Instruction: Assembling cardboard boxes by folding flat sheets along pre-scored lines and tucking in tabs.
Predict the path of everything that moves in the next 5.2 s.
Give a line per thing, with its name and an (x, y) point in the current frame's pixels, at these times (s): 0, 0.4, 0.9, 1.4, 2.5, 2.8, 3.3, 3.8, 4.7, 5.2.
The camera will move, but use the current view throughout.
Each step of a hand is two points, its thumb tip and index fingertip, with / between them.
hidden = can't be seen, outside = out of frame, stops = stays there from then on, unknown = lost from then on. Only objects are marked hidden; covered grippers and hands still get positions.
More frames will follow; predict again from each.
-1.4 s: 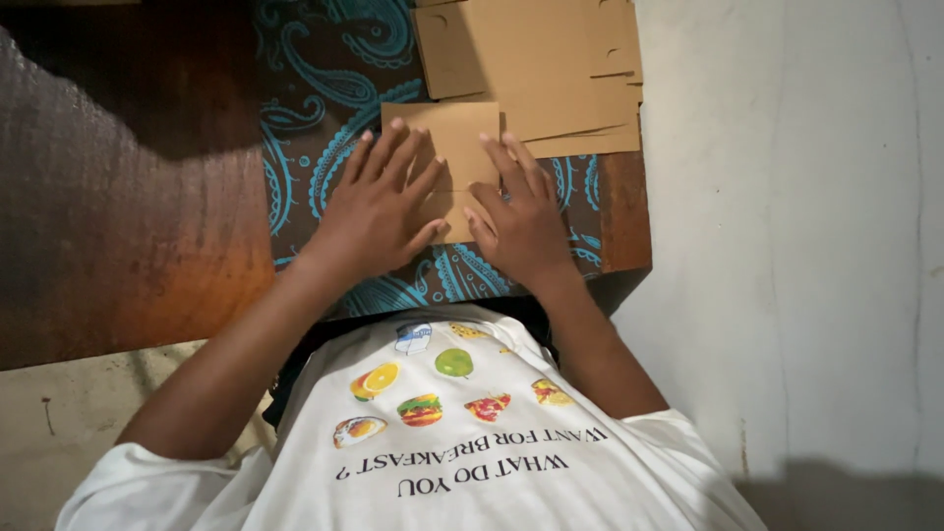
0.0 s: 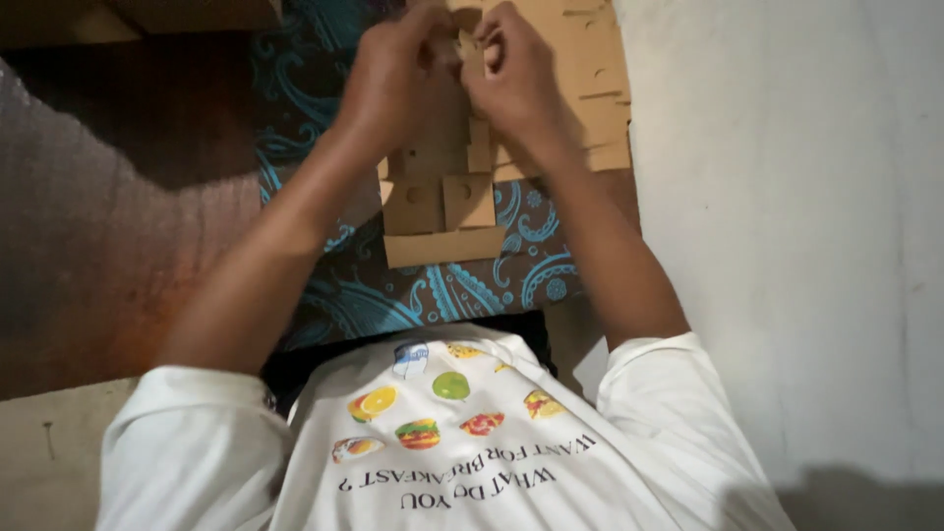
brown folding cardboard box: (437, 136) (440, 126) (441, 125) (438, 126) (439, 119) (434, 125) (437, 140) (441, 146) (448, 159) (425, 103)
left hand: (440, 62)/(454, 34) (460, 8)/(463, 14) (478, 38)/(476, 38) (469, 28)/(470, 20) (370, 51)/(361, 48) (375, 36)/(369, 35) (371, 26)/(376, 36) (372, 24)/(387, 32) (381, 41)/(383, 43) (365, 9)/(370, 13)
right hand: (473, 57)/(479, 45) (490, 32)/(487, 9) (488, 21)/(495, 11) (493, 19)/(488, 9) (433, 51)/(416, 22) (388, 28)/(383, 9) (384, 47)/(377, 30) (398, 36)/(396, 24) (381, 46)/(379, 31) (469, 23)/outside

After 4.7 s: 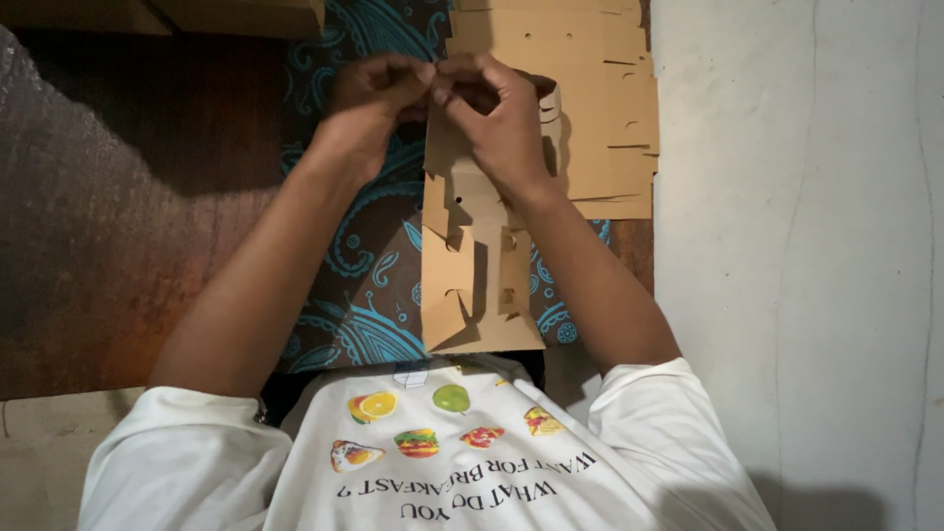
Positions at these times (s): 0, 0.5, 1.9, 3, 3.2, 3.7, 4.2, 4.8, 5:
brown folding cardboard box: (484, 204) (461, 136) (476, 104) (471, 108) (472, 110) (469, 109) (485, 108) (482, 108) (475, 104)
left hand: (430, 76)/(432, 77) (414, 37)/(419, 42) (537, 104)/(538, 114) (524, 124)/(527, 108) (527, 126)/(528, 108) (529, 129)/(530, 113) (455, 138)/(450, 146) (430, 134)/(414, 112) (407, 88)/(384, 85)
right hand: (435, 88)/(436, 73) (532, 82)/(542, 55) (547, 96)/(559, 82) (534, 108)/(548, 90) (542, 110)/(550, 90) (540, 110)/(550, 75) (548, 102)/(557, 84) (466, 133)/(461, 95) (422, 127)/(445, 109)

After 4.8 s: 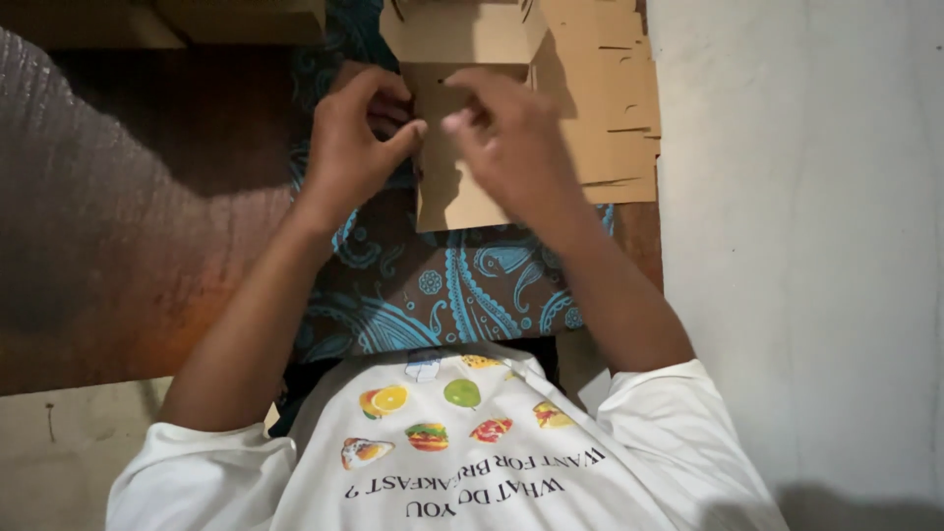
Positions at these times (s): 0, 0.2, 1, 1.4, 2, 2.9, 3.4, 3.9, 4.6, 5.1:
brown folding cardboard box: (472, 96) (465, 93) (467, 93) (489, 92) (489, 92) (489, 95) (480, 94) (450, 71) (471, 53) (480, 37)
left hand: (424, 124)/(407, 103) (401, 82)/(379, 80) (388, 56)/(379, 54) (423, 94)/(426, 83) (401, 85)/(380, 76) (411, 96)/(392, 81) (422, 101)/(421, 93) (396, 86)/(401, 70) (529, 160)/(502, 169) (525, 111)/(529, 79)
right hand: (456, 119)/(450, 83) (414, 116)/(436, 98) (413, 180)/(393, 170) (432, 110)/(437, 103) (452, 111)/(441, 82) (424, 113)/(435, 96) (422, 116)/(428, 96) (491, 98)/(484, 89) (555, 85)/(550, 72) (546, 98)/(555, 53)

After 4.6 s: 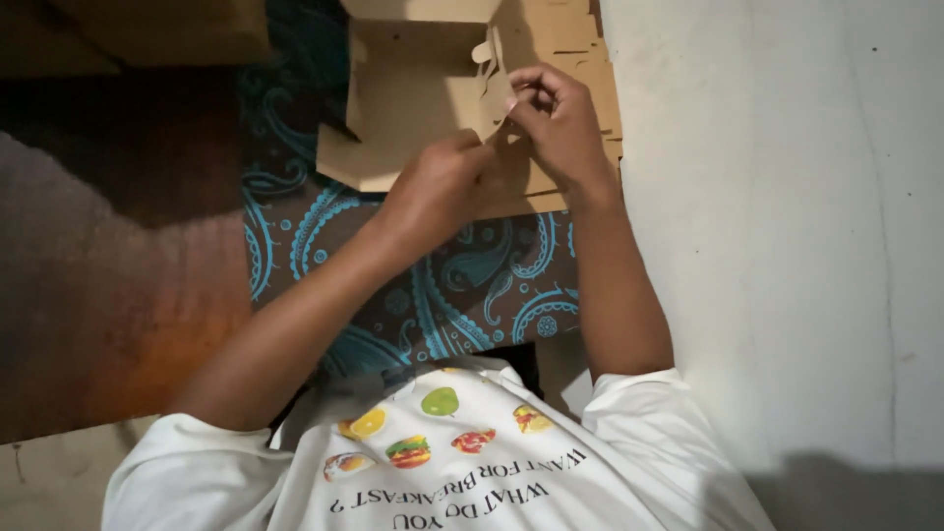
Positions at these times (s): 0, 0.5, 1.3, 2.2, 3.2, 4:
brown folding cardboard box: (420, 71) (428, 54) (431, 59) (427, 60) (415, 55) (406, 50)
left hand: (489, 175)/(461, 187) (480, 127)/(481, 95) (494, 132)/(497, 102) (498, 129)/(500, 83) (366, 137)/(362, 149) (361, 105)/(366, 117)
right hand: (510, 99)/(504, 85) (501, 113)/(507, 67) (498, 103)/(506, 70) (507, 95)/(508, 81) (378, 180)/(380, 167) (411, 156)/(402, 137)

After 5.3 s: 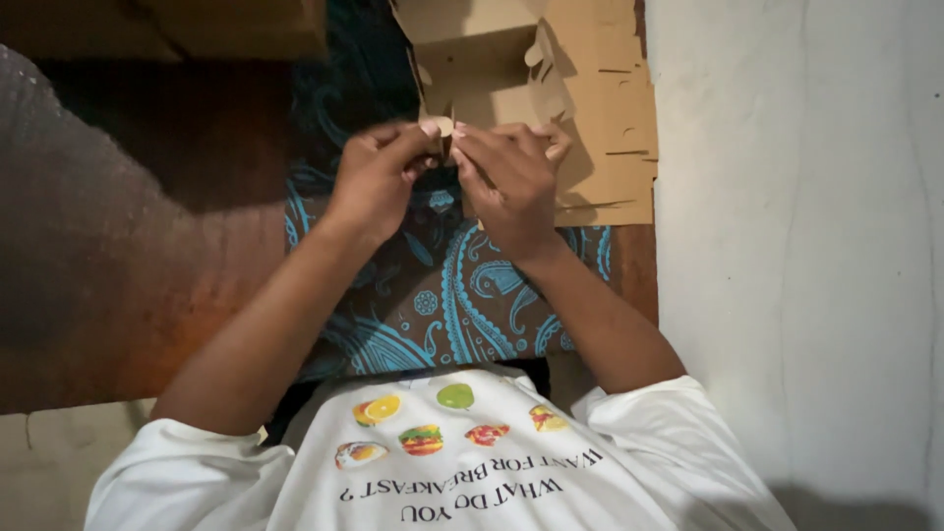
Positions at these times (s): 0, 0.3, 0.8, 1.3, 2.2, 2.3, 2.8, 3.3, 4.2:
brown folding cardboard box: (479, 62) (481, 59) (480, 58) (500, 64) (497, 65) (487, 64) (480, 69) (451, 78) (483, 92)
left hand: (437, 125)/(438, 133) (435, 127)/(438, 129) (434, 128)/(435, 123) (438, 130)/(436, 122) (440, 134)/(440, 128) (449, 141)/(447, 136) (465, 147)/(422, 174) (405, 148)/(375, 159) (421, 75)/(404, 15)
right hand: (455, 147)/(453, 138) (452, 145)/(449, 139) (456, 149)/(459, 138) (462, 162)/(465, 129) (450, 157)/(450, 150) (434, 169)/(429, 165) (564, 109)/(559, 106) (507, 139)/(511, 143) (562, 64)/(583, 24)

